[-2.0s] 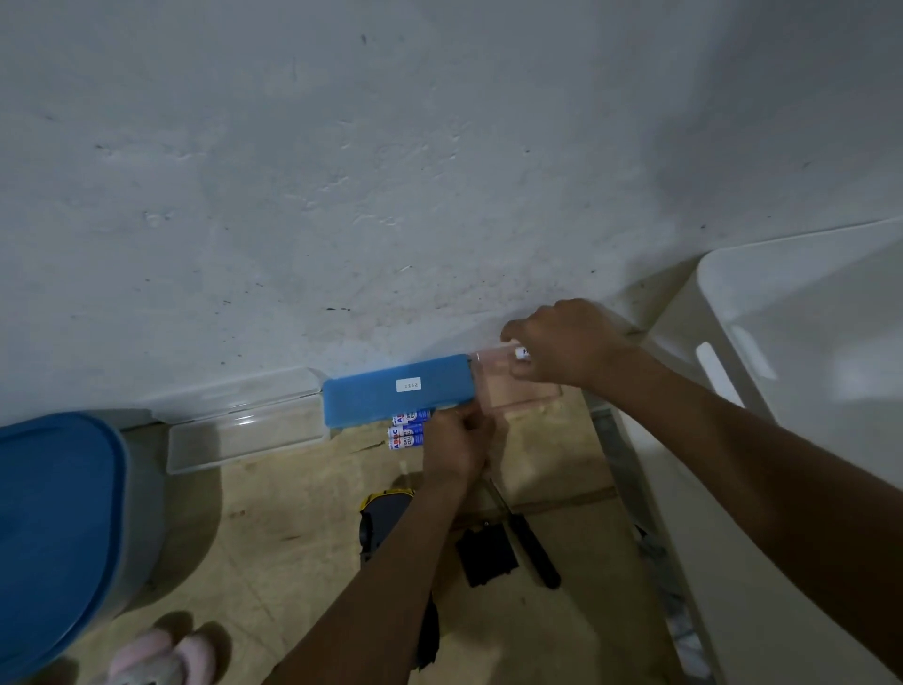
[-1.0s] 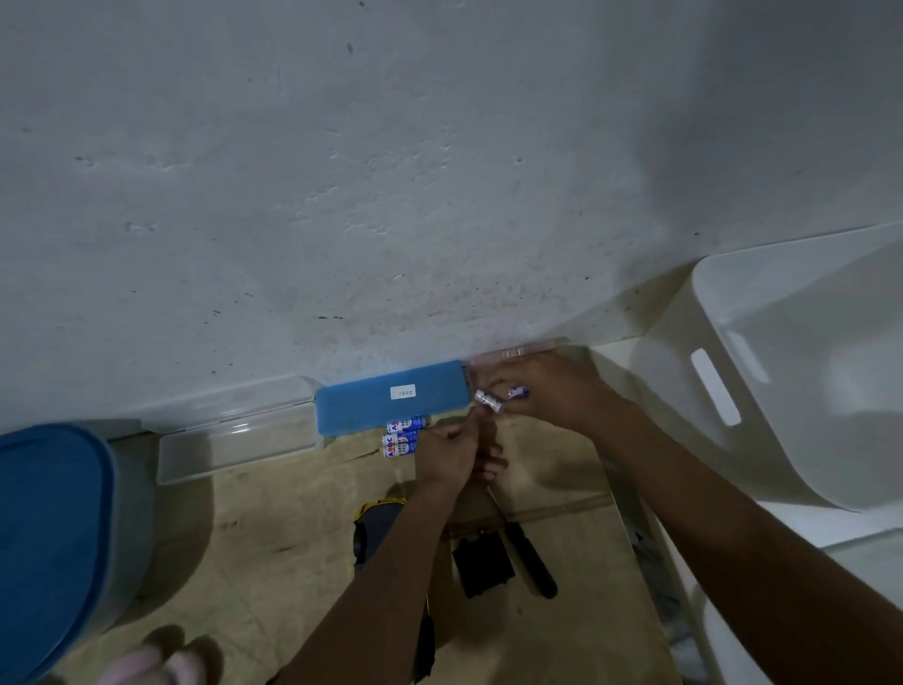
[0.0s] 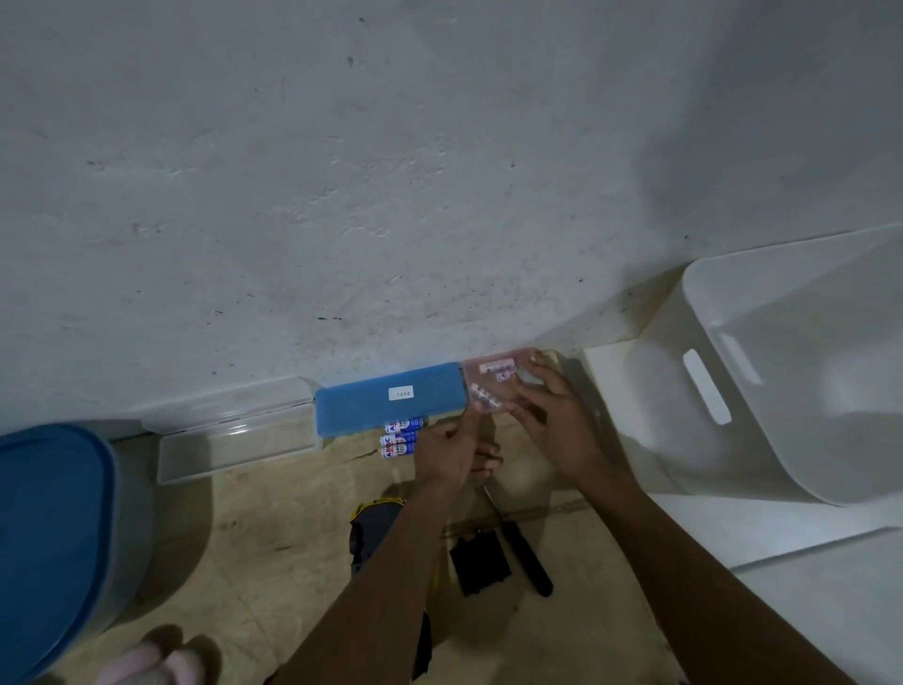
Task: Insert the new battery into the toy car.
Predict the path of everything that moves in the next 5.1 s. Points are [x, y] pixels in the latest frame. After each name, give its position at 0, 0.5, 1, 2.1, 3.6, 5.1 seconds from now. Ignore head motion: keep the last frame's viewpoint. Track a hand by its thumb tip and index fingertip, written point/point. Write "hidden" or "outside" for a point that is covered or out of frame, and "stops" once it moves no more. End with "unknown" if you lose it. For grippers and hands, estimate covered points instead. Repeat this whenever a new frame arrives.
yellow toy car with black underside: [387, 572] [387, 572] [397, 571] [371, 649] [351, 523] [301, 635]
blue and white AA battery: [398, 451] [398, 453] [399, 456] [356, 666] [330, 513] [288, 640]
blue and white AA battery: [398, 439] [398, 439] [398, 439] [398, 439] [392, 441] outside
left hand: [482, 401]/[490, 426] [431, 425]/[437, 427] [380, 547]/[375, 541] [323, 643]/[344, 592] [296, 506]/[305, 474] [249, 652]/[251, 597]
right hand: [513, 407]/[511, 374] [479, 425]/[476, 415] [396, 460]/[389, 440] [362, 664]/[380, 636] [405, 442]/[395, 427] outside

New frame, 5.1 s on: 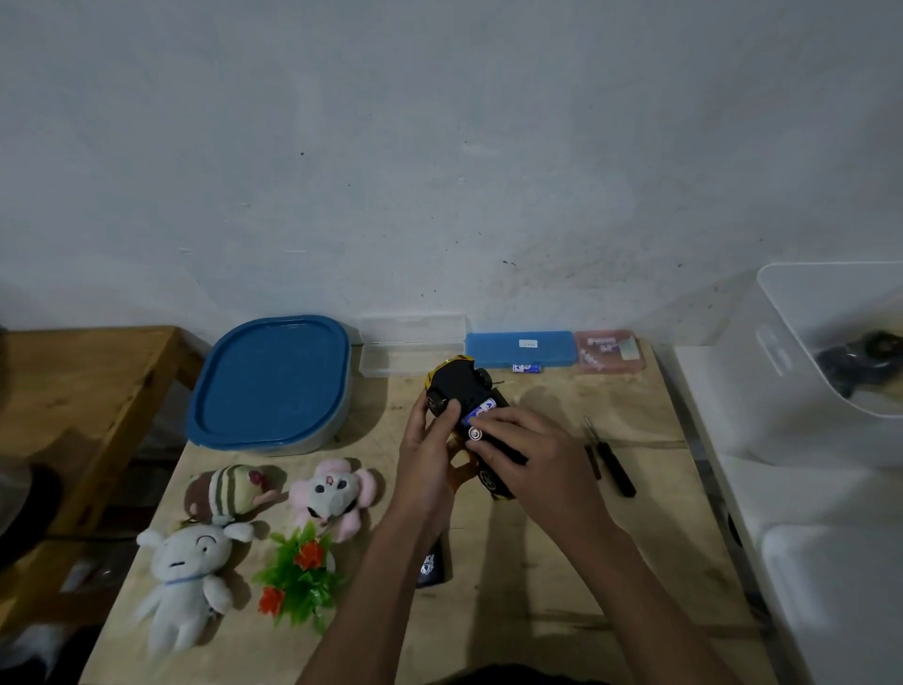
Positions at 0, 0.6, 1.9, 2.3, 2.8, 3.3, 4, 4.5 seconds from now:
yellow toy car with black underside: [477, 427] [488, 430] [459, 419] [456, 418] [451, 418] [465, 426] [476, 441] [471, 451]
blue and white AA battery: [480, 411] [485, 418] [452, 407] [448, 405] [442, 405] [459, 413] [470, 426] [464, 436]
blue and white AA battery: [483, 431] [491, 430] [457, 410] [453, 410] [448, 415] [468, 427] [478, 443] [472, 446]
blue and white AA battery: [526, 369] [526, 369] [526, 372] [519, 380] [505, 395] [475, 439] [483, 455] [477, 459]
left hand: [463, 405]/[462, 384] [467, 410]/[468, 383] [435, 400]/[435, 381] [429, 398]/[431, 380] [422, 398]/[425, 379] [440, 407]/[440, 386] [450, 418]/[453, 395] [447, 427]/[449, 408]
right hand: [475, 440]/[471, 416] [475, 439]/[489, 415] [533, 394]/[527, 376] [553, 400]/[545, 395] [523, 368]/[512, 377] [492, 417]/[496, 406] [501, 433]/[523, 417] [569, 473]/[574, 453]

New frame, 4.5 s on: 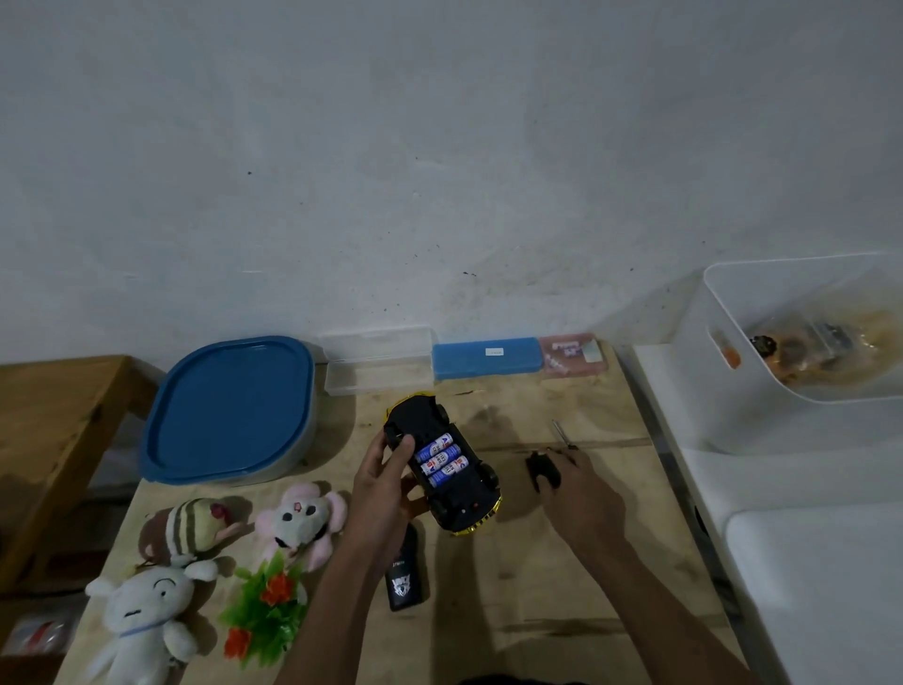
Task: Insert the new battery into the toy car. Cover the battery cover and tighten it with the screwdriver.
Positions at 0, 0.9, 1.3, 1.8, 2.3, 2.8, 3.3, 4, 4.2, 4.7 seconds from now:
yellow toy car with black underside: [442, 463] [435, 457] [447, 469] [445, 475] [446, 475] [456, 476] [462, 472] [428, 450] [421, 448] [421, 449]
black battery cover: [543, 470] [520, 425] [444, 460] [442, 469] [444, 475] [454, 473] [464, 467] [435, 445] stops
black-handled screwdriver: [569, 446] [569, 446] [569, 446] [569, 446] [569, 446] [569, 446] [542, 433] [502, 414] [476, 430] [476, 434]
left hand: [415, 441]/[417, 421] [404, 426]/[408, 406] [418, 426]/[427, 401] [416, 432]/[422, 405] [417, 434]/[426, 408] [432, 451]/[421, 407] [447, 457]/[430, 413] [417, 439]/[398, 403] [407, 437]/[389, 403] [409, 437]/[388, 403]
right hand: [542, 475]/[546, 453] [532, 430]/[534, 419] [462, 450]/[456, 427] [459, 459]/[454, 436] [455, 468]/[454, 438] [463, 453]/[451, 454] [519, 432]/[530, 421] [491, 417]/[489, 410] [468, 439]/[467, 430] [467, 440]/[469, 435]

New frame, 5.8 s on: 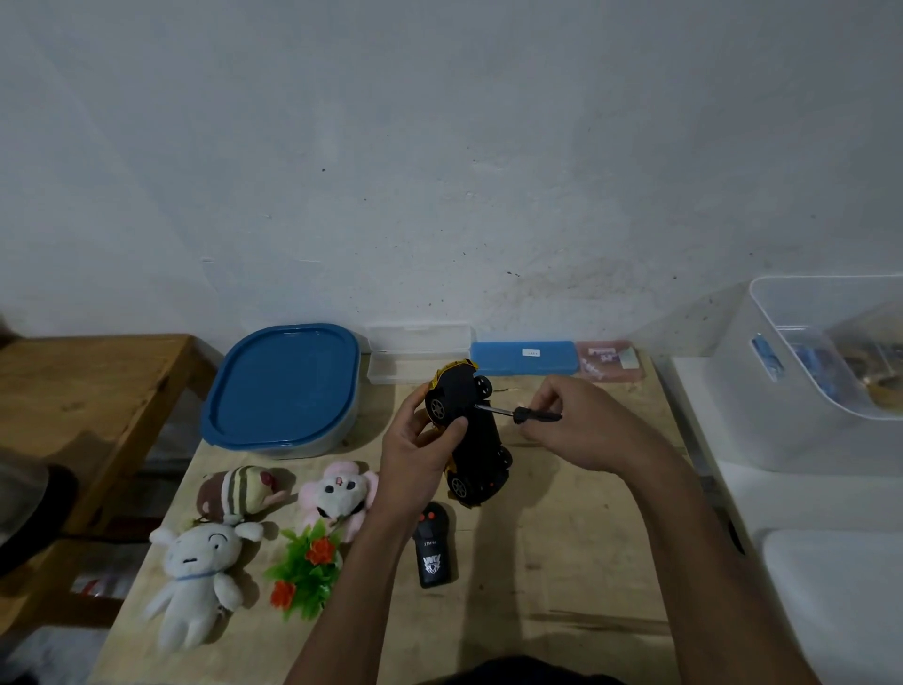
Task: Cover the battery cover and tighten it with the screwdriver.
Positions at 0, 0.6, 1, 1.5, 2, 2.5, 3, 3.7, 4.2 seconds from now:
right hand: [515, 420]/[529, 415] [516, 406]/[531, 419] [518, 400]/[537, 418] [514, 389]/[528, 420] [510, 396]/[522, 408] [509, 423]/[532, 410] [517, 408]/[541, 421] [506, 422]/[525, 424] [502, 428]/[522, 425]

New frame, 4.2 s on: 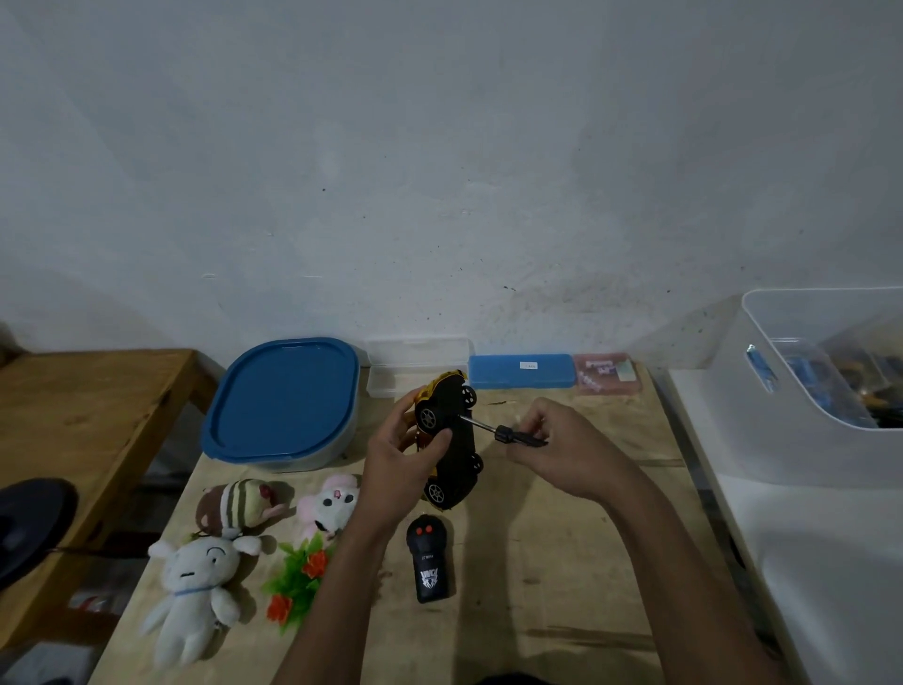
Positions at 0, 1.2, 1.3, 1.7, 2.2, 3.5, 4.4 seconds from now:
yellow toy car with black underside: [447, 439] [440, 444] [440, 442] [436, 443] [435, 450] [427, 430] [426, 436]
black battery cover: [461, 441] [454, 445] [453, 443] [449, 444] [448, 452] [440, 431] [439, 438]
black-handled screwdriver: [505, 434] [498, 434] [501, 428] [496, 431] [492, 437] [482, 426] [483, 434]
left hand: [448, 431]/[434, 387] [440, 438]/[429, 394] [439, 437]/[428, 394] [436, 438]/[424, 397] [435, 442]/[427, 399] [427, 423]/[413, 382] [426, 433]/[416, 389]
right hand: [496, 441]/[516, 439] [487, 440]/[507, 435] [492, 427]/[512, 440] [487, 434]/[502, 439] [492, 420]/[499, 446] [475, 424]/[489, 437] [477, 424]/[482, 447]

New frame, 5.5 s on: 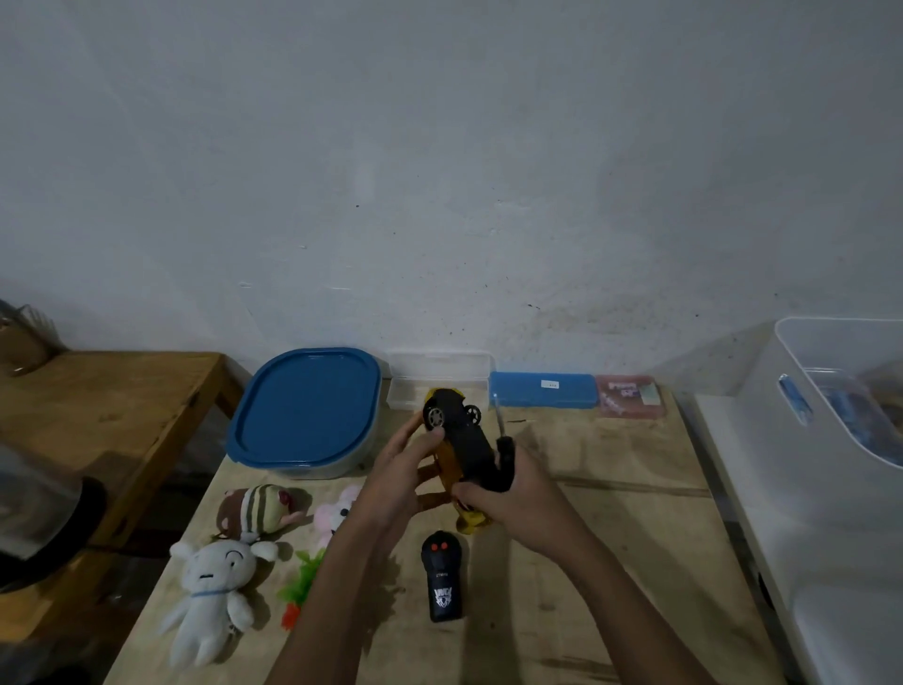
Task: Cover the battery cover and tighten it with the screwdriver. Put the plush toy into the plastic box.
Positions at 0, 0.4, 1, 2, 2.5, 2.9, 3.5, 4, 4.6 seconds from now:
yellow toy car with black underside: [460, 455] [488, 467] [533, 515] [525, 515] stops
black-handled screwdriver: [505, 446] [559, 460] [617, 464] [448, 392] [440, 383] stops
left hand: [448, 430]/[441, 410] [487, 447]/[463, 414] [558, 494]/[518, 464] [417, 389]/[399, 413] [412, 392]/[398, 411] [404, 396]/[383, 408] [409, 391]/[388, 406] [431, 389]/[431, 391] [231, 422]/[229, 425]
right hand: [452, 482]/[473, 455] [528, 460]/[519, 465] [602, 462]/[601, 485] [456, 394]/[448, 390] [447, 377]/[453, 356] [448, 412]/[446, 392] [457, 409]/[448, 382] [458, 394]/[454, 389] [317, 443]/[322, 426]

